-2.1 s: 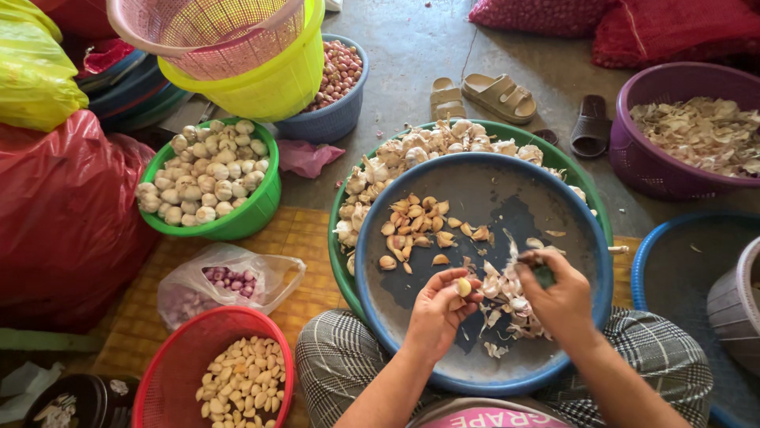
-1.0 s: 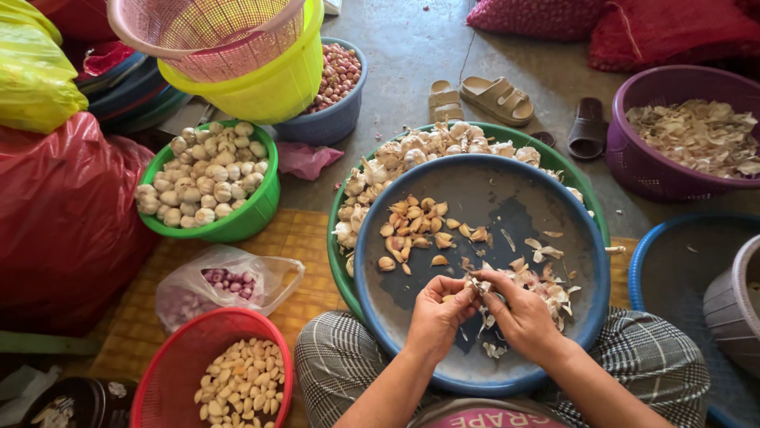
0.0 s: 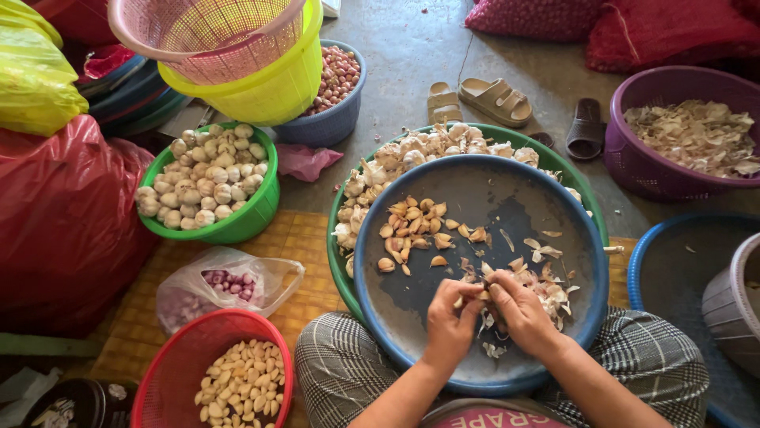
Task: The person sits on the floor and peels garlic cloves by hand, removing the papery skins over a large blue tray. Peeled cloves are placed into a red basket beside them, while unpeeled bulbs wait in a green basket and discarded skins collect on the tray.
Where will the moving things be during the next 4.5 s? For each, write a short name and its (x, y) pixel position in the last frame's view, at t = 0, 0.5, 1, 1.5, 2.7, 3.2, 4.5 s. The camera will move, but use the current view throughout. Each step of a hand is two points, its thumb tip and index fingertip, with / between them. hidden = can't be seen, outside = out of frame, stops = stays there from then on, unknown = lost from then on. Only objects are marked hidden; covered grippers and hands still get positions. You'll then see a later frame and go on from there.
small green-handled knife: (490, 294) (505, 286) (484, 296) (483, 291) (476, 293) (475, 296) (461, 303)
garlic clove: (481, 294) (479, 295) (468, 286) (473, 292) (467, 290) (465, 294) hidden
left hand: (478, 298)/(479, 291) (472, 300)/(470, 292) (462, 290)/(460, 281) (476, 299)/(468, 285) (465, 297)/(461, 289) (465, 301)/(462, 294) (362, 285)/(365, 277)
right hand: (494, 289)/(486, 295) (505, 271)/(496, 273) (491, 292)/(477, 285) (491, 290)/(481, 286) (479, 305)/(474, 281) (476, 301)/(471, 288) (452, 318)/(451, 289)

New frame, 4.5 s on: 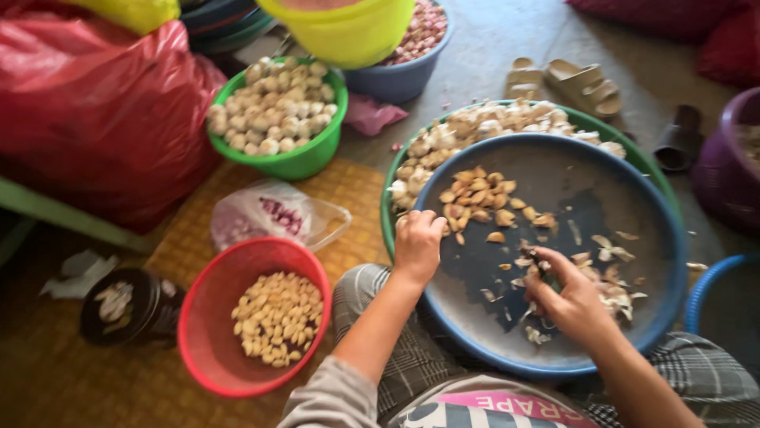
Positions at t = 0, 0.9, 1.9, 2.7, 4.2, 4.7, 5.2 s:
small green-handled knife: (541, 269) (554, 270) (522, 267) (527, 272) (541, 263) (529, 272) (530, 271)
garlic clove: hidden (508, 257) (512, 270) (517, 270) (517, 264) (512, 264) (518, 267)
left hand: (439, 229)/(444, 222) (504, 260)/(502, 248) (508, 274)/(511, 268) (509, 274)/(513, 262) (512, 272)/(511, 259) (511, 274)/(507, 259) (514, 277)/(507, 264)
right hand: (529, 281)/(532, 253) (536, 273)/(527, 271) (526, 267)/(518, 263) (531, 277)/(522, 266) (546, 269)/(533, 253) (527, 282)/(525, 257) (538, 275)/(533, 259)

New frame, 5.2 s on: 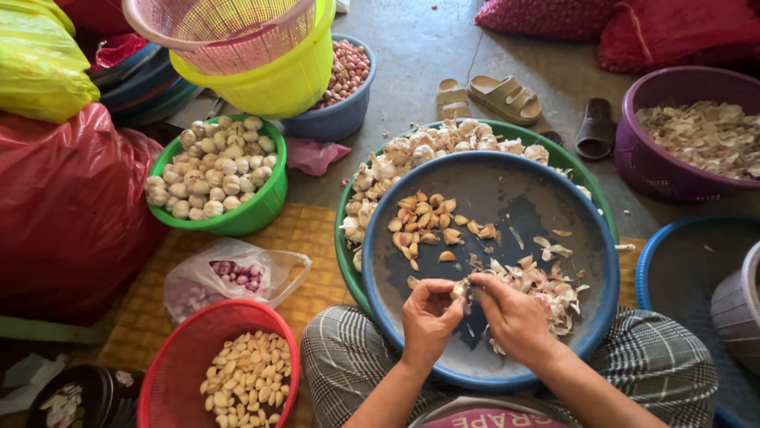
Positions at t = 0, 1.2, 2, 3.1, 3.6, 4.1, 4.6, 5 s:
small green-handled knife: (473, 290) (492, 285) (529, 273) (475, 296) (471, 298) (472, 292) (497, 279) (480, 289)
garlic clove: (413, 282) (413, 282) (414, 272) (458, 288) (456, 290) (462, 289) stops
left hand: (461, 298)/(452, 286) (459, 301)/(462, 289) (417, 271)/(419, 262) (452, 280)/(449, 284) (452, 280)/(447, 290) (453, 284)/(452, 287) (461, 294)/(456, 286) (456, 288)/(450, 282)
right hand: (480, 293)/(473, 277) (482, 292)/(482, 285) (515, 282)/(519, 248) (477, 307)/(470, 279) (475, 306)/(468, 283) (480, 300)/(473, 285) (499, 279)/(488, 271) (486, 297)/(475, 282)

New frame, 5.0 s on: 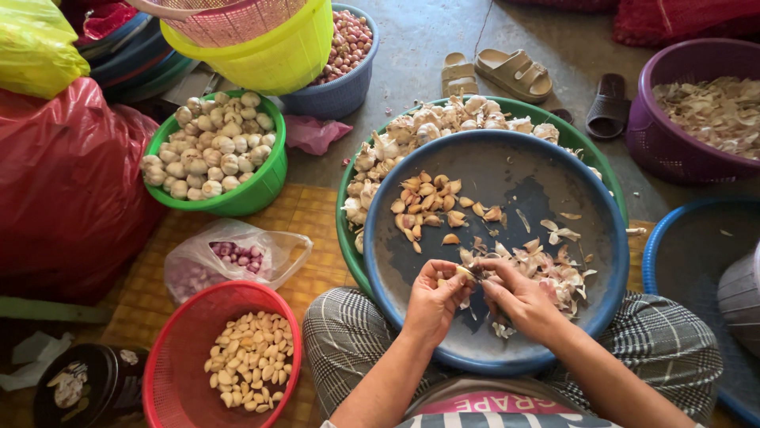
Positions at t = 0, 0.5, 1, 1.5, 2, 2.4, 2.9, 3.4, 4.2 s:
left hand: (457, 275)/(452, 268) (461, 278)/(456, 271) (465, 282)/(460, 274) (464, 283)/(459, 275) (463, 283)/(462, 274) (466, 285)/(465, 281) (463, 283)/(465, 276) stops
right hand: (488, 285)/(477, 269) (493, 275)/(479, 269) (489, 288)/(477, 274) (490, 285)/(477, 272) (490, 283)/(479, 267) (486, 285)/(479, 274) (491, 282)/(481, 277) (501, 274)/(489, 262) (497, 273)/(490, 264)

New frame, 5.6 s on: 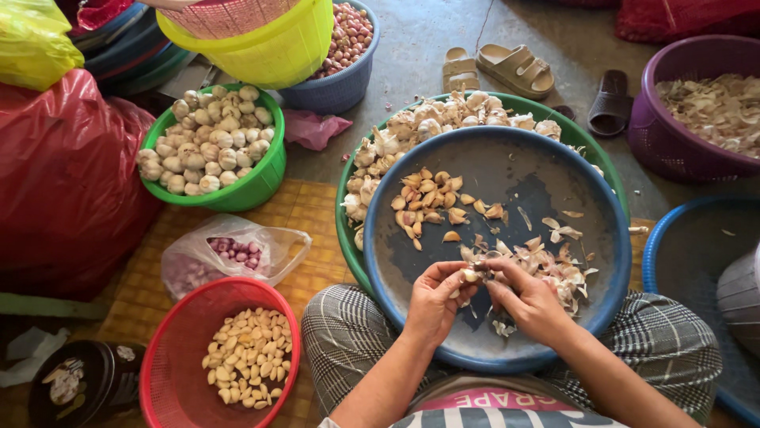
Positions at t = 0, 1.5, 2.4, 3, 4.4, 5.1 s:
small green-handled knife: (488, 276) (474, 266) hidden hidden (505, 264) (504, 273)
garlic clove: (451, 237) (451, 237) (480, 235) (486, 237) (484, 255) (482, 262)
left hand: (458, 273)/(462, 266) (284, 287)/(271, 273) (485, 233)/(476, 233) (498, 231)/(486, 230) (481, 254)/(476, 247) (481, 266)/(476, 259)
right hand: (494, 286)/(483, 267) (463, 271)/(464, 258) (492, 240)/(483, 235) (495, 238)/(492, 232) (508, 272)/(501, 249) (507, 282)/(498, 260)

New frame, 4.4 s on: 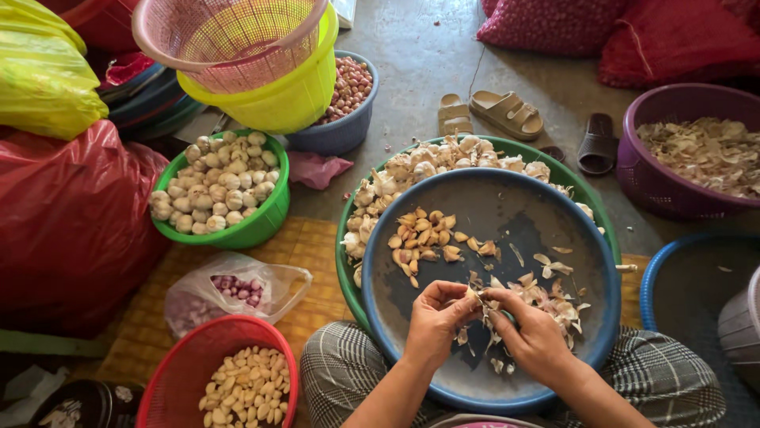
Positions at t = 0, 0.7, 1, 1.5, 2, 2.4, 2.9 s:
small green-handled knife: (492, 308) (491, 317) (491, 315) (489, 308) (507, 301) (519, 315) (507, 307)
garlic clove: (474, 297) (472, 305) (476, 310) (475, 311) (461, 308) hidden hidden
left hand: (469, 298)/(464, 291) (469, 310)/(464, 303) (467, 313)/(468, 303) (474, 318)/(468, 303) (457, 305)/(459, 299) (433, 287)/(437, 283) (434, 257)/(430, 251)
right hand: (494, 315)/(488, 293) (494, 326)/(486, 304) (497, 317)/(483, 301) (498, 316)/(485, 302) (512, 310)/(503, 294) (503, 320)/(509, 293) (494, 309)/(493, 291)

